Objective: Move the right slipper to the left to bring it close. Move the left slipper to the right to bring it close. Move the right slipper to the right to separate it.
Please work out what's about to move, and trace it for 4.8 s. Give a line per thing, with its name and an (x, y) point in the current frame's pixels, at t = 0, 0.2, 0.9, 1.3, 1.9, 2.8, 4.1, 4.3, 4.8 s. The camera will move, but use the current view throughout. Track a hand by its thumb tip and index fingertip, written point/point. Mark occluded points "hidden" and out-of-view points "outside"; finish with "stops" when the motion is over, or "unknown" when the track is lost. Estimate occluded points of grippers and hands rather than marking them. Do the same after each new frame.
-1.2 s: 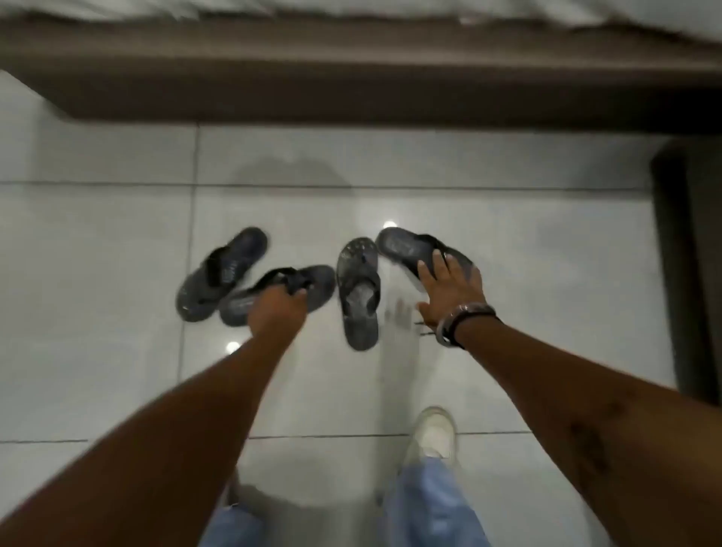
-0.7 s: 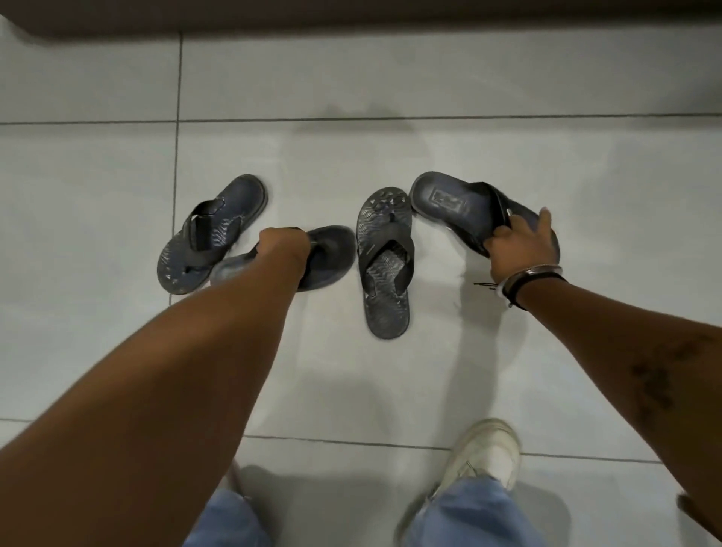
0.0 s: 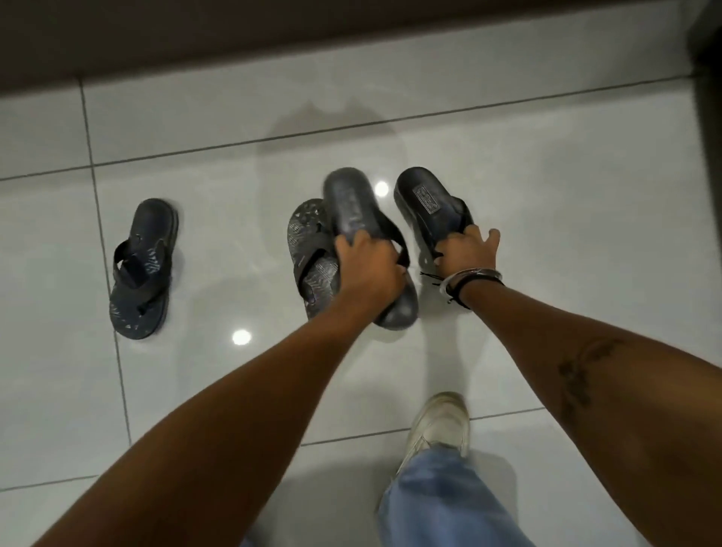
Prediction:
dark patterned flip-flop: (143, 268) (143, 268) (143, 268) (138, 259) (124, 282) stops
black flip-flop with heel logo: (368, 248) (395, 261) (393, 257) (393, 257) (393, 257) (393, 257) (423, 191) (419, 192) (408, 191)
dark patterned flip-flop: (316, 265) (316, 265) (316, 265) (315, 271) (218, 273) (189, 264) stops
black flip-flop with heel logo: (442, 228) (450, 235) (450, 236) (450, 236) (450, 236) (450, 236) (476, 181) stops
left hand: (402, 261)/(392, 266) (419, 280)/(414, 280) (221, 261)/(218, 243) (146, 287)/(149, 284) (141, 282)/(139, 289) (224, 267)/(205, 241) (323, 257)/(304, 227) (320, 257)/(304, 227) (310, 255)/(299, 234)
right hand: (446, 259)/(440, 264) (447, 266)/(445, 272) (327, 264)/(291, 247) (301, 269)/(303, 261) (214, 273)/(225, 276) (266, 264)/(286, 263) (448, 186)/(460, 180) (449, 186)/(454, 181) (371, 212)/(387, 187)

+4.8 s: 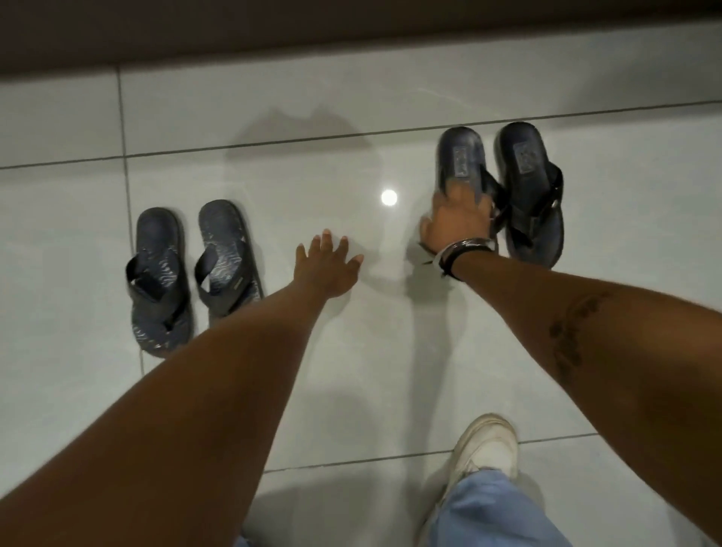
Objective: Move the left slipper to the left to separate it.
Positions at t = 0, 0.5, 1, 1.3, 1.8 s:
dark patterned flip-flop: (159, 281) (157, 277) (124, 253) (100, 235) (94, 232)
dark patterned flip-flop: (229, 270) (233, 272) (183, 250) (162, 230) (147, 227)
left hand: (358, 262)/(344, 239) (201, 284)/(183, 282) (141, 255)/(140, 248) (128, 216)/(110, 225) (107, 199)/(75, 211)
right hand: (429, 220)/(445, 196) (288, 314)/(300, 268) (277, 318)/(299, 267) (266, 324)/(295, 267) (245, 335)/(284, 268)

